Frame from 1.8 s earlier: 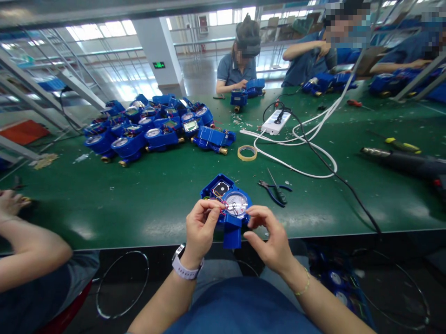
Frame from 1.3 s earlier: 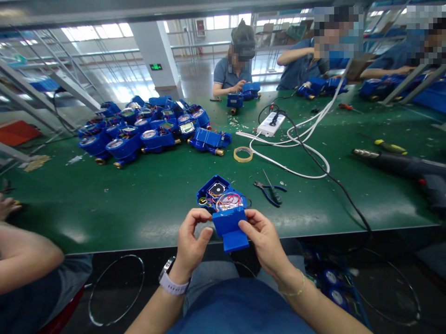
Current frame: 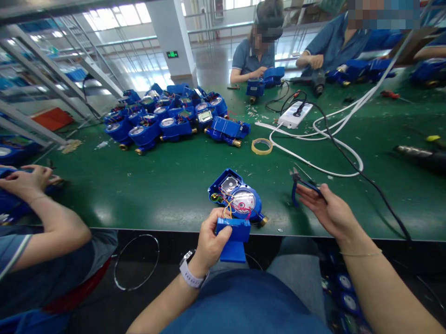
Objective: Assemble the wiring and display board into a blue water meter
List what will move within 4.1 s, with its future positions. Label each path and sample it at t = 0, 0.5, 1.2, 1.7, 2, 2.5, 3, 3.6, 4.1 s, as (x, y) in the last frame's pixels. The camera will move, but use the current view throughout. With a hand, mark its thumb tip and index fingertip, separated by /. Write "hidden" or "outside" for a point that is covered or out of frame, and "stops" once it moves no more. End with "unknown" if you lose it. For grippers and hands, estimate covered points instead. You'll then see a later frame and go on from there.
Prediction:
blue display board housing with flap: (233, 238) (236, 234) (247, 231) (247, 228) (246, 226) (244, 226) (244, 222) (244, 218) (240, 216)
blue-handled cutting pliers: (302, 187) (303, 199) (275, 226) (275, 222) (274, 218) (270, 216) (272, 213) (298, 196) (284, 219)
left hand: (230, 224)/(231, 225) (233, 220)/(231, 223) (245, 221)/(245, 219) (245, 218)/(245, 218) (244, 216)/(245, 216) (242, 214)/(242, 215) (240, 211)/(239, 211) (240, 210)/(238, 215) (238, 208)/(238, 209)
right hand: (321, 181)/(309, 194) (306, 215)/(304, 204) (283, 235)/(269, 217) (289, 231)/(270, 213) (281, 228)/(265, 208) (282, 223)/(263, 206) (280, 218)/(263, 203) (280, 208)/(272, 184) (275, 223)/(282, 225)

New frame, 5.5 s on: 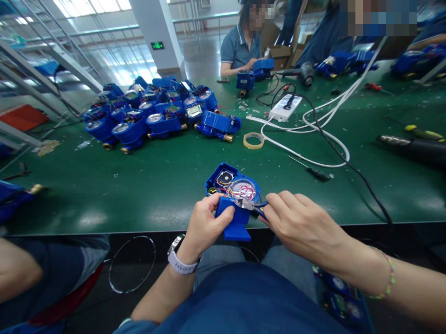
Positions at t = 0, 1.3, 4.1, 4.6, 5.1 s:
blue display board housing with flap: (234, 218) (233, 221) (221, 228) (221, 229) (227, 233)
blue-handled cutting pliers: (256, 209) (253, 210) (254, 233) (257, 225) (252, 220)
left hand: (233, 206)/(232, 209) (230, 209)/(234, 210) (202, 201)/(238, 204) (203, 206)/(236, 203) (206, 214)/(240, 214)
right hand: (270, 211)/(271, 218) (267, 211)/(265, 215) (256, 238)/(242, 215) (260, 234)/(247, 216) (256, 231)/(245, 214)

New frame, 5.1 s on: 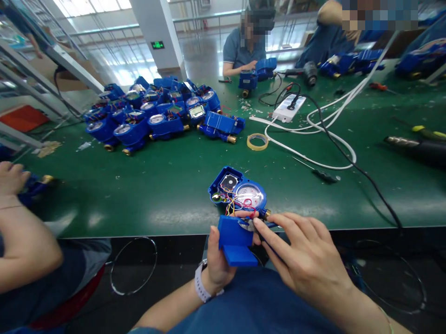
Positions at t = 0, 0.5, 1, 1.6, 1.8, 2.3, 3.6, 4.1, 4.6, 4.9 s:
blue display board housing with flap: (236, 240) (235, 240) (223, 244) (218, 244) (217, 244) (216, 248) (219, 245) (218, 251) stops
blue-handled cutting pliers: (262, 227) (262, 224) (257, 229) (252, 231) (251, 228) (247, 229) (260, 212) (261, 250) (258, 249) (257, 248)
open blue water meter body: (238, 193) (230, 200) (227, 206) (224, 208) (223, 208) (223, 208) (223, 208) (227, 209) stops
left hand: (214, 221)/(248, 220) (216, 220)/(246, 215) (209, 220)/(236, 222) (203, 222)/(231, 220) (202, 221)/(232, 219) (203, 222)/(228, 225) (200, 226)/(231, 221) (202, 236)/(222, 227) stops
right hand: (266, 238)/(254, 220) (268, 236)/(251, 220) (269, 237)/(246, 224) (260, 241)/(242, 225) (259, 239)/(241, 223) (257, 234)/(237, 223) (256, 217)/(249, 197) (266, 253)/(254, 236) (260, 252)/(249, 238) (260, 253)/(250, 238)

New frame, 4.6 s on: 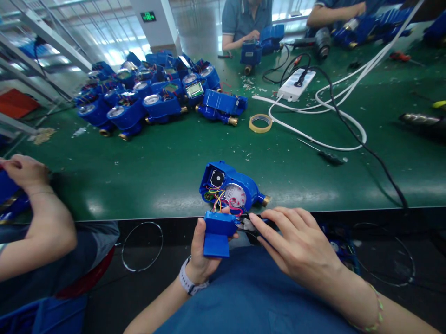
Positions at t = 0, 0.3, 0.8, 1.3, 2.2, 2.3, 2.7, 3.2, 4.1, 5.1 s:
blue display board housing with flap: (219, 233) (217, 231) (220, 229) (221, 230) (221, 229) (221, 230) (222, 231) (225, 231) (234, 231) (239, 238)
blue-handled cutting pliers: (260, 227) (259, 227) (260, 225) (260, 225) (268, 227) (270, 228) (267, 233) (267, 229) (280, 230) (261, 238)
left hand: (202, 215)/(223, 211) (203, 213)/(221, 209) (205, 210)/(221, 206) (208, 210)/(227, 209) (209, 209)/(228, 209) (208, 209)/(229, 209) (207, 215)/(222, 210) (212, 222)/(225, 212) (224, 231)/(233, 214) (229, 245)/(238, 223)
right hand: (262, 231)/(251, 217) (262, 231)/(252, 217) (261, 229)/(253, 214) (262, 229)/(253, 215) (267, 229)/(257, 213) (269, 228)/(258, 213) (266, 232)/(255, 216) (267, 232)/(257, 215) (281, 231)/(272, 216) (265, 242)/(256, 229)

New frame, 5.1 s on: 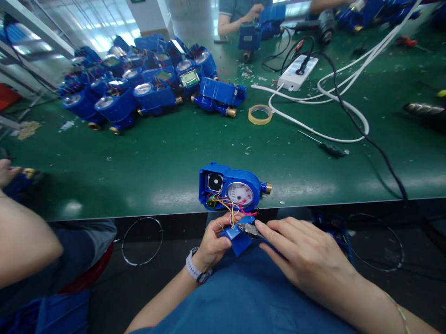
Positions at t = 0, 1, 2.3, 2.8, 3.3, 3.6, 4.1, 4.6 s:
blue-handled cutting pliers: (263, 235) (262, 237) (256, 231) (263, 225) (257, 229) stops
right hand: (267, 239)/(257, 225) (283, 241)/(263, 240) (256, 235)/(266, 237) (261, 229)/(266, 230) (257, 232)/(260, 232) (256, 233)/(263, 234) stops

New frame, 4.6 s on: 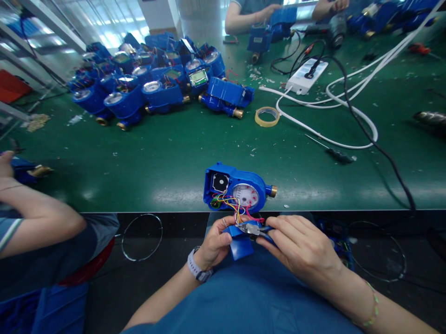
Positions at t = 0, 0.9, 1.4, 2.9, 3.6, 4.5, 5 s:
blue-handled cutting pliers: (262, 232) (288, 231) (271, 221) (282, 238) (273, 232) (271, 232) (267, 233)
left hand: (232, 237)/(246, 219) (224, 230)/(243, 219) (227, 232)/(249, 226) (227, 239)/(241, 220) (223, 254)/(247, 216) (229, 264)/(250, 219) (231, 267)/(249, 219)
right hand: (260, 236)/(268, 237) (285, 237)/(284, 233) (261, 220)/(257, 226) (287, 240)/(277, 224) (277, 235)/(265, 221) (282, 238)/(267, 224) (280, 240)/(268, 226)

